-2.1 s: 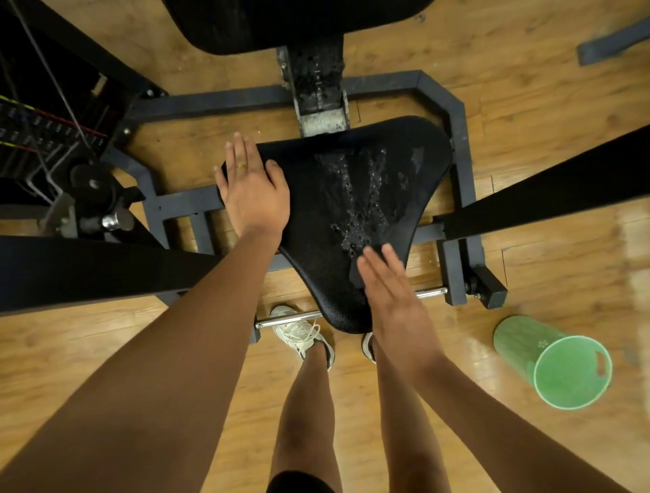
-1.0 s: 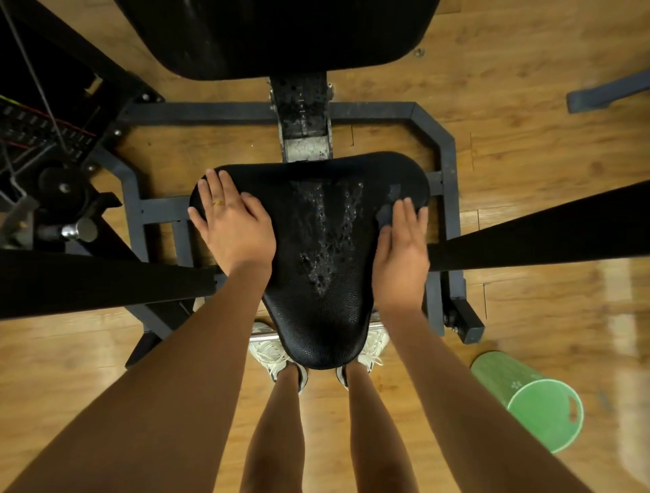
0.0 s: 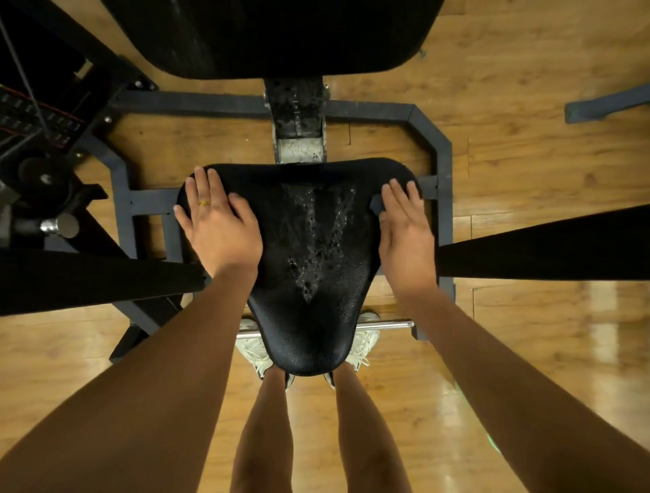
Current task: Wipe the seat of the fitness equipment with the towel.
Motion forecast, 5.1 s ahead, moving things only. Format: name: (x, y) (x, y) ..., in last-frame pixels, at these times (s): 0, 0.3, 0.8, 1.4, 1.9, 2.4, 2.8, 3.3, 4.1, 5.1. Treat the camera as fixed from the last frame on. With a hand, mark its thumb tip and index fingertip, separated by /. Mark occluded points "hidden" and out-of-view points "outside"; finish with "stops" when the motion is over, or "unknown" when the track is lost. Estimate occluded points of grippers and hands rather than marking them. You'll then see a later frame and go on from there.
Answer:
small gray and purple towel: (377, 205) (363, 159) (352, 167) (345, 182) (343, 207) (324, 286) (319, 289) (330, 202) (322, 204) (322, 282)
right hand: (389, 213)/(391, 186) (379, 166)/(373, 146) (364, 173)/(364, 149) (359, 194)/(357, 167) (356, 215)/(355, 192) (345, 300)/(328, 269) (339, 312)/(324, 275) (351, 216)/(340, 189) (338, 213)/(330, 187) (337, 302)/(333, 261)

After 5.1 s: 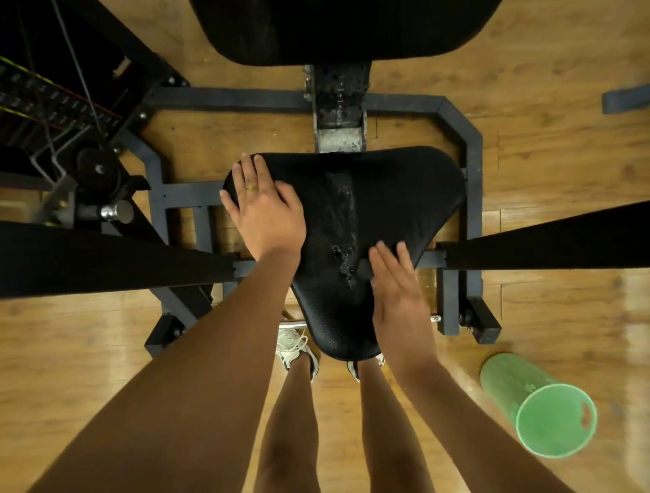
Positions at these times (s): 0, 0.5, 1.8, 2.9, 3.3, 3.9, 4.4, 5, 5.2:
small gray and purple towel: (366, 269) (363, 259) (346, 291) (378, 220) (372, 210) (347, 219) (332, 190) (321, 251) (315, 237)
right hand: (380, 289)/(377, 249) (380, 276)/(372, 240) (363, 311)/(361, 275) (397, 242)/(392, 209) (394, 233)/(385, 198) (355, 236)/(359, 207) (350, 207)/(347, 177) (340, 268)/(330, 236) (330, 240)/(321, 217)

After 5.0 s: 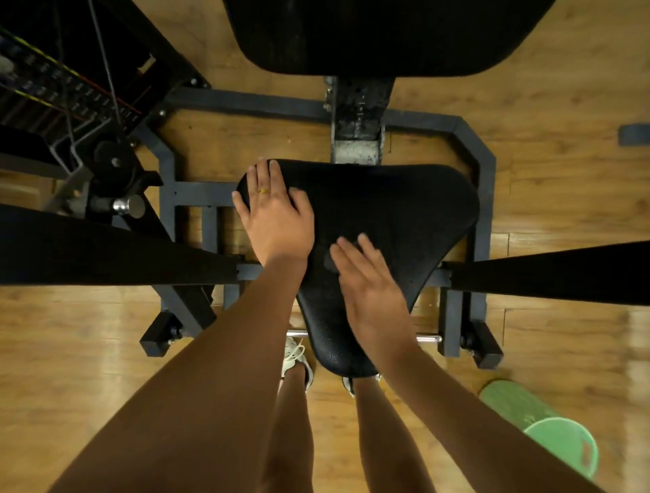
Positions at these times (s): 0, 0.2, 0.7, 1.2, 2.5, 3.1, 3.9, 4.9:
small gray and purple towel: (330, 261) (325, 247) (353, 247) (480, 171) (464, 238) (440, 269) (420, 303) (391, 371)
left hand: (288, 188)/(268, 162) (288, 188)/(268, 161) (288, 187)/(268, 161) (321, 201)/(306, 174) (319, 200)/(304, 175) (328, 217)/(315, 184) (333, 248)/(322, 210) (332, 250)/(322, 212)
right hand: (348, 280)/(340, 246) (340, 251)/(333, 227) (374, 260)/(360, 228) (484, 177)/(483, 162) (459, 251)/(479, 234) (442, 271)/(447, 251) (414, 313)/(428, 288) (387, 383)/(411, 371)

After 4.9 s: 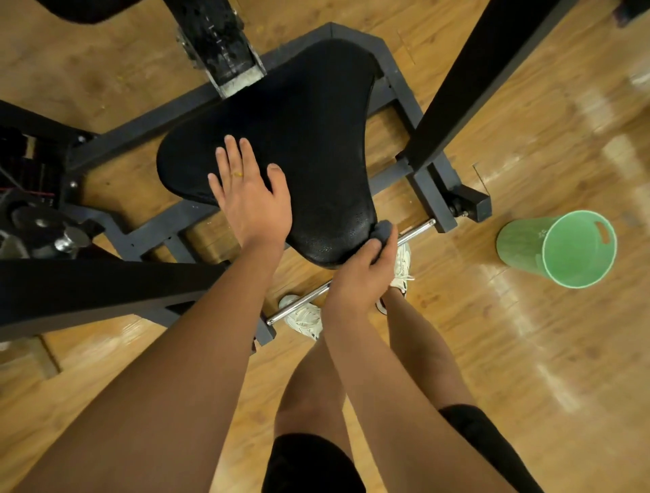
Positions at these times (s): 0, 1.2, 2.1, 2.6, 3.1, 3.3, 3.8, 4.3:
small gray and purple towel: (380, 234) (334, 211) (306, 261) (273, 238) (254, 224) (225, 211) (209, 206) (196, 203)
left hand: (266, 165)/(238, 140) (296, 220)/(272, 206) (283, 265)/(278, 257) (273, 243)/(255, 236) (254, 224)/(229, 220) (227, 211)/(211, 213) (211, 205)/(208, 201) (196, 202)/(193, 203)
right hand: (380, 242)/(396, 223) (342, 159)/(321, 135) (273, 150)/(254, 143) (273, 150)/(255, 142) (260, 157)/(251, 132) (261, 157)/(250, 130) stops

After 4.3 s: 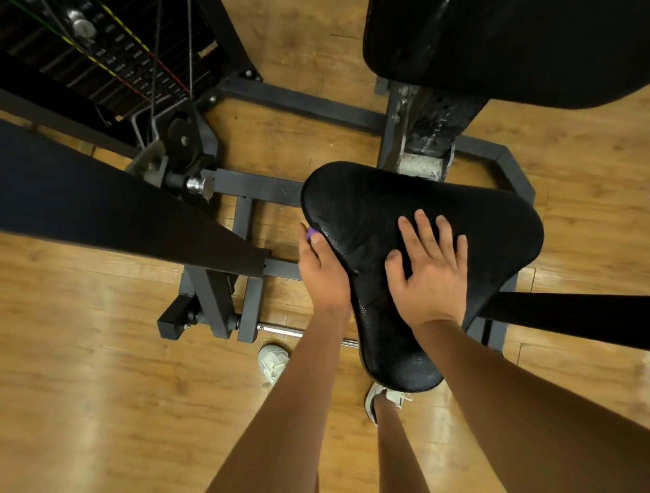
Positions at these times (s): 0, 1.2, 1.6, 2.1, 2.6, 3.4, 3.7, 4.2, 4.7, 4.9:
small gray and purple towel: (313, 234) (320, 163) (369, 155) (391, 156) (415, 165) (486, 178) (484, 182) (362, 157) (325, 171) (317, 181)
left hand: (314, 234)/(306, 224) (325, 160)/(333, 155) (372, 165)/(387, 164) (394, 161)/(406, 163) (415, 171)/(431, 167) (488, 185)/(504, 183) (485, 189)/(500, 186) (358, 164)/(373, 159) (323, 176)/(316, 156) (317, 186)/(306, 169)

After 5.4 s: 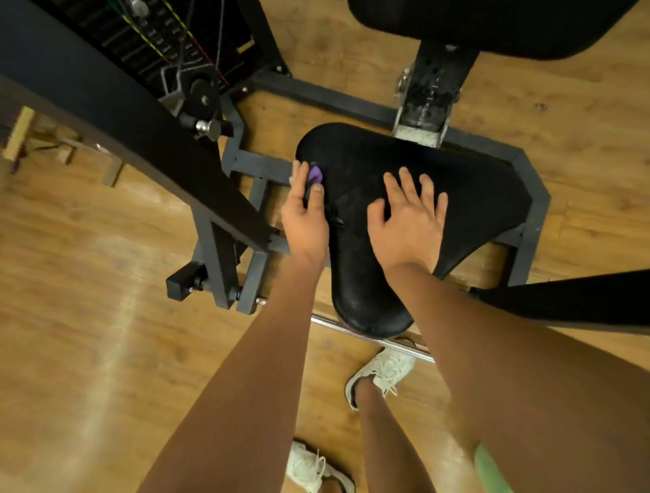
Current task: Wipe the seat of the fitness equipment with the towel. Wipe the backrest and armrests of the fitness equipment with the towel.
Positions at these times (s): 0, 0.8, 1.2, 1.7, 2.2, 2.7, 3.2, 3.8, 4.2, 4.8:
small gray and purple towel: (315, 181) (166, 459) outside outside outside outside outside outside outside outside
left hand: (318, 187)/(304, 166) (155, 452)/(155, 416) outside outside outside outside outside outside outside outside
right hand: (384, 199)/(392, 176) (252, 380)/(256, 341) outside outside outside outside outside outside outside outside

